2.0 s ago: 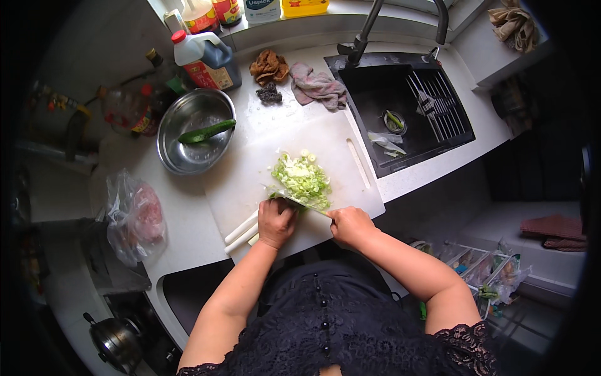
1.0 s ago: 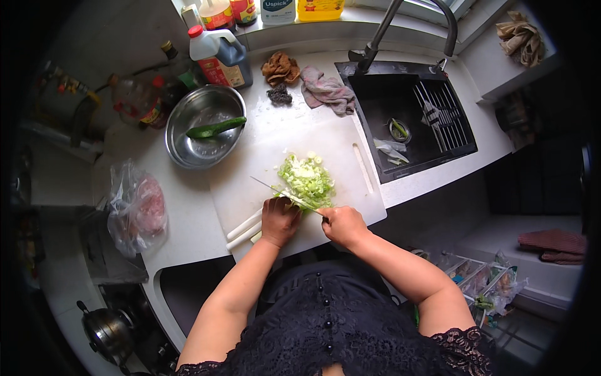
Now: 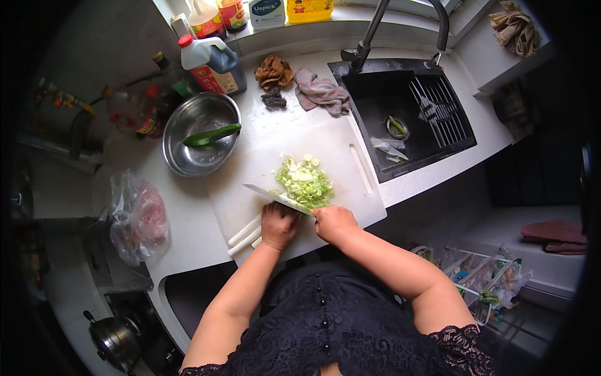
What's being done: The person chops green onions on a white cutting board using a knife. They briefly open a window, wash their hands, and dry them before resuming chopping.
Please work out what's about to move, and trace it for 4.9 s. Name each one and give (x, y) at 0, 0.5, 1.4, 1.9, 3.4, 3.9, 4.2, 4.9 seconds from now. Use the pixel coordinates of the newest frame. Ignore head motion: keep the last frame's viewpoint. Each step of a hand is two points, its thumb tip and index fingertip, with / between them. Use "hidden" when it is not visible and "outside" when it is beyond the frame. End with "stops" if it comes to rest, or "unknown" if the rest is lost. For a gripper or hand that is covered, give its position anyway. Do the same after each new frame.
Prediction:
steel cleaver knife: (280, 199) (287, 201) (280, 189) (291, 197) (308, 221) (321, 226) (325, 227) (322, 205)
bunch of green onion stalks: (258, 228) (257, 229) (258, 228) (276, 230) stops
left hand: (298, 215)/(295, 207) (298, 215)/(294, 211) (297, 215)/(293, 210) (258, 213)/(256, 213) (311, 180)/(309, 172) (293, 180)/(300, 164) (280, 177)/(281, 168) (264, 201)/(263, 200)
right hand: (320, 222)/(319, 221) (327, 224)/(324, 222) (313, 209)/(310, 207) (334, 214)/(333, 210) (342, 212)/(345, 215) (363, 220)/(365, 219) (369, 224)/(370, 222) (356, 223)/(359, 218)

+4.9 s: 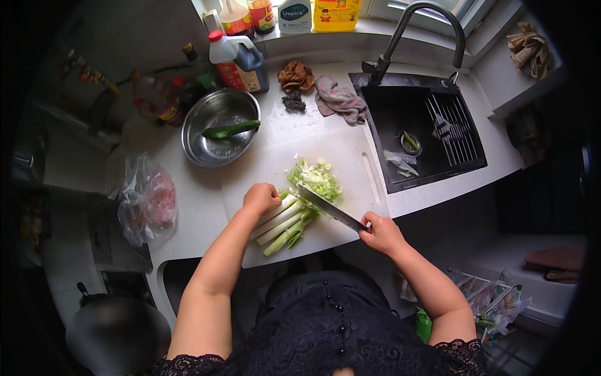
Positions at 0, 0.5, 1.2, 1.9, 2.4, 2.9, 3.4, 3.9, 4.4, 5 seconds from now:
steel cleaver knife: (331, 209) (322, 200) (307, 202) (305, 198) (304, 199) (302, 195) (299, 193) (301, 190) (296, 193) (294, 190)
left hand: (275, 200)/(273, 199) (274, 198)/(272, 197) (278, 194)/(281, 193) (281, 196)/(286, 190) stops
right hand: (362, 231)/(365, 226) (352, 220)/(354, 215) (343, 224)/(337, 213) (338, 220)/(331, 211) (333, 219)/(327, 210) (333, 217)/(326, 209) (330, 216)/(322, 206) (328, 213)/(320, 205) stops

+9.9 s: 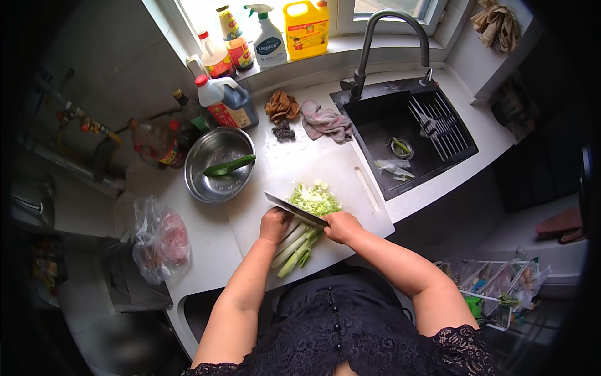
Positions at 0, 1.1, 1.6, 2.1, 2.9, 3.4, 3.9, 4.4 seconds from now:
steel cleaver knife: (296, 210) (299, 212) (296, 209) (307, 208) (310, 209) (310, 211) (309, 219) (315, 216)
bunch of green onion stalks: (294, 247) (294, 247) (294, 247) (294, 247) (294, 247) (276, 251) (275, 253) (287, 252)
left hand: (290, 216)/(290, 215) (289, 215)/(289, 214) (290, 215)/(289, 215) (280, 216)/(281, 215) (289, 217)/(284, 211) (313, 237)/(309, 231) (314, 246)/(305, 225) (269, 231)/(267, 226)
right hand: (327, 227)/(320, 222) (329, 229)/(323, 225) (327, 227)/(324, 225) (338, 227)/(332, 221) (343, 230)/(335, 225) (342, 231)/(335, 226) (343, 239)/(334, 231) (348, 236)/(340, 229)

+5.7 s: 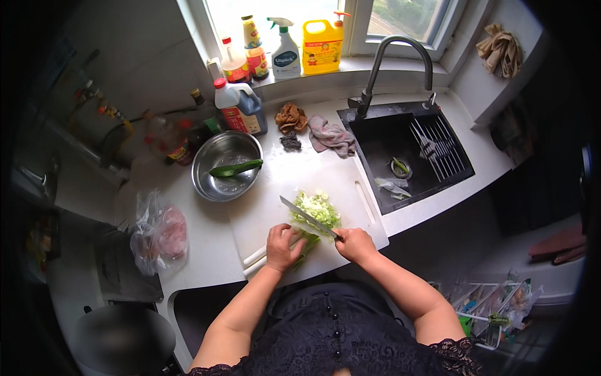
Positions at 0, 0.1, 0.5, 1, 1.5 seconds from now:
steel cleaver knife: (308, 218) (305, 220) (301, 224) (297, 228) (296, 233)
left hand: (301, 239)/(295, 232) (308, 248)/(303, 237) (311, 248)/(310, 239) (309, 247)/(310, 239) (311, 246)/(310, 233)
right hand: (338, 240)/(330, 234) (336, 241)/(329, 235) (331, 244)/(325, 237) (332, 247)/(326, 239) (330, 254)/(325, 245)

